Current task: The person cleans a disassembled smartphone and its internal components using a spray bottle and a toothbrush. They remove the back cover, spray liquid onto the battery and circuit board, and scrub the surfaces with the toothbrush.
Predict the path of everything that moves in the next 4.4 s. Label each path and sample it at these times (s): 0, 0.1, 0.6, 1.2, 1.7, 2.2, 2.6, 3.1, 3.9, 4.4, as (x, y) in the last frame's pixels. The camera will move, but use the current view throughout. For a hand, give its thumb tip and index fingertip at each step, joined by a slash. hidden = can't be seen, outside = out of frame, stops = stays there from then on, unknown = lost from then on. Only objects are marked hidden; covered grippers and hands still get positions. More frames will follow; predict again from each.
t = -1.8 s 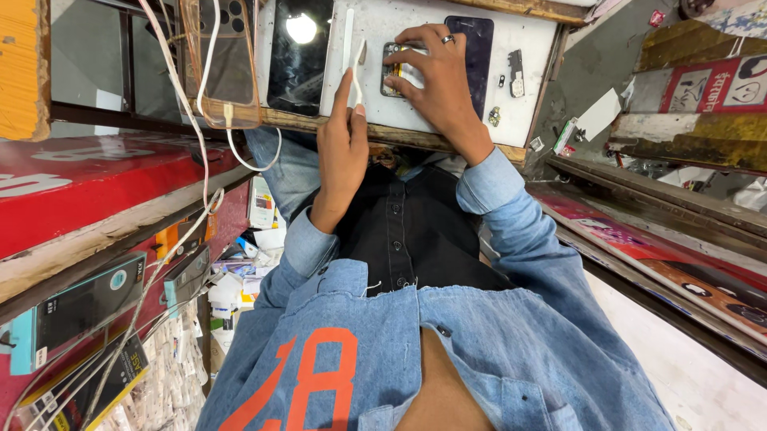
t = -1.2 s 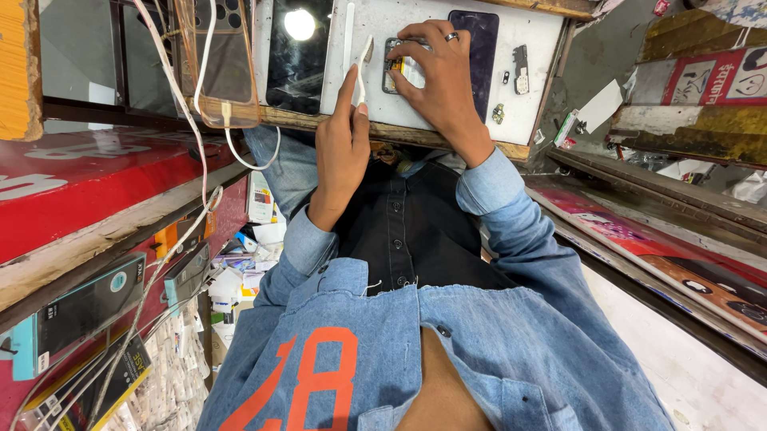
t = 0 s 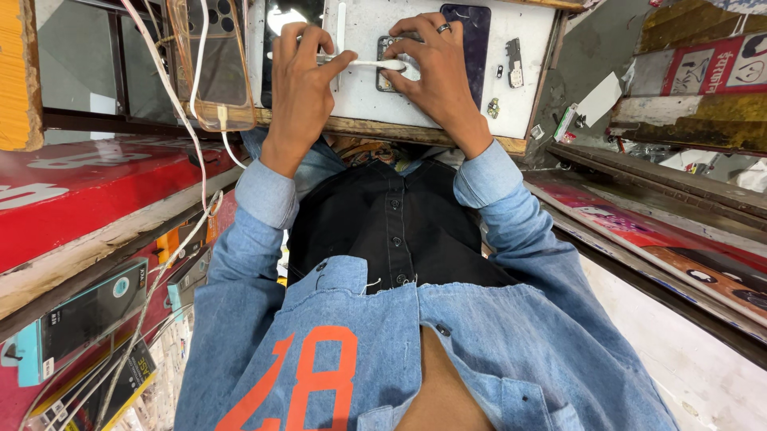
white toothbrush: (342, 61) (336, 55) (339, 60) (335, 53) (319, 48) (333, 54) (337, 54) (323, 51) (334, 57) (321, 50)
left hand: (326, 70)/(352, 53) (326, 62)/(350, 47) (326, 67)/(353, 52) (325, 56)/(352, 45) (300, 57)/(332, 39) (322, 68)/(349, 53) (324, 71)/(351, 51) (304, 65)/(336, 48) (318, 72)/(349, 52) (305, 65)/(339, 46)

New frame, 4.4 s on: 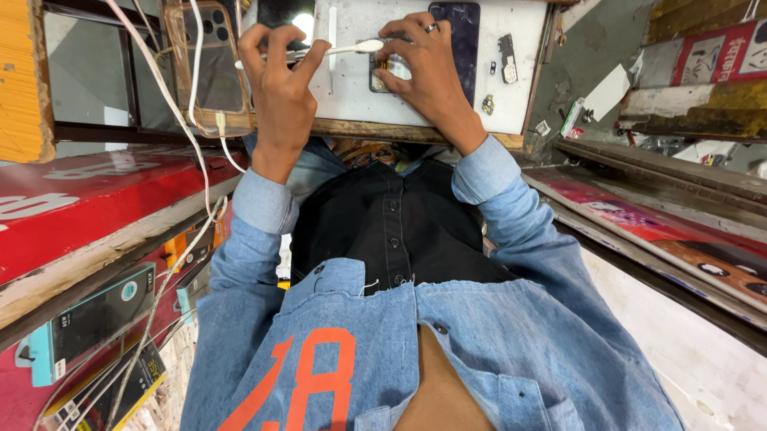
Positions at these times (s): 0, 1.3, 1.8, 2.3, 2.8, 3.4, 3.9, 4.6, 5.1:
white toothbrush: (309, 53) (295, 50) (314, 93) (380, 112) (426, 112) (400, 130) stops
left hand: (295, 67)/(326, 48) (279, 60)/(313, 39) (310, 97)/(315, 79) (383, 128)/(382, 100) (375, 89)/(373, 64) (378, 84)/(374, 79) (377, 92)/(377, 66) (380, 90)/(376, 67) (363, 83)/(366, 59)
right hand: (380, 77)/(382, 58) (380, 77)/(383, 61) (385, 79)/(391, 66) (391, 103)/(386, 98) (442, 81)/(430, 98) (406, 104)/(398, 120) stops

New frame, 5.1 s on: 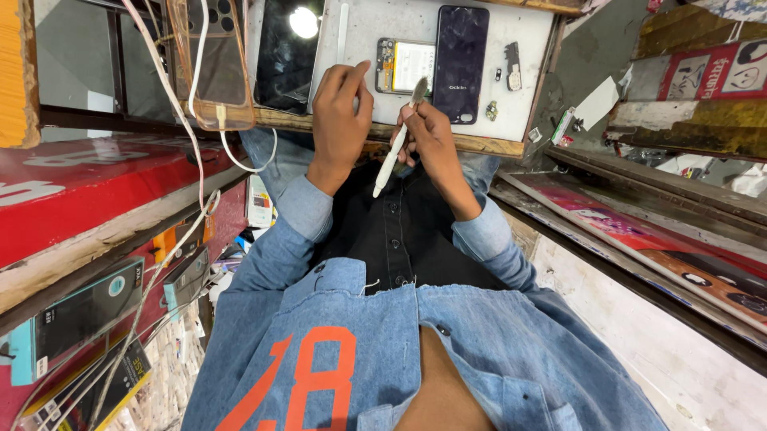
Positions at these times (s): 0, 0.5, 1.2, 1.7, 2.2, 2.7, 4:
white toothbrush: (401, 134) (399, 134) (400, 135) (400, 132) (401, 130) (399, 135) (352, 84)
left hand: (365, 83)/(369, 59) (370, 98)/(373, 64) (374, 104)/(380, 59) (369, 110)/(377, 74) (371, 109)/(376, 66) (384, 113)/(377, 55) (357, 101)/(342, 96)

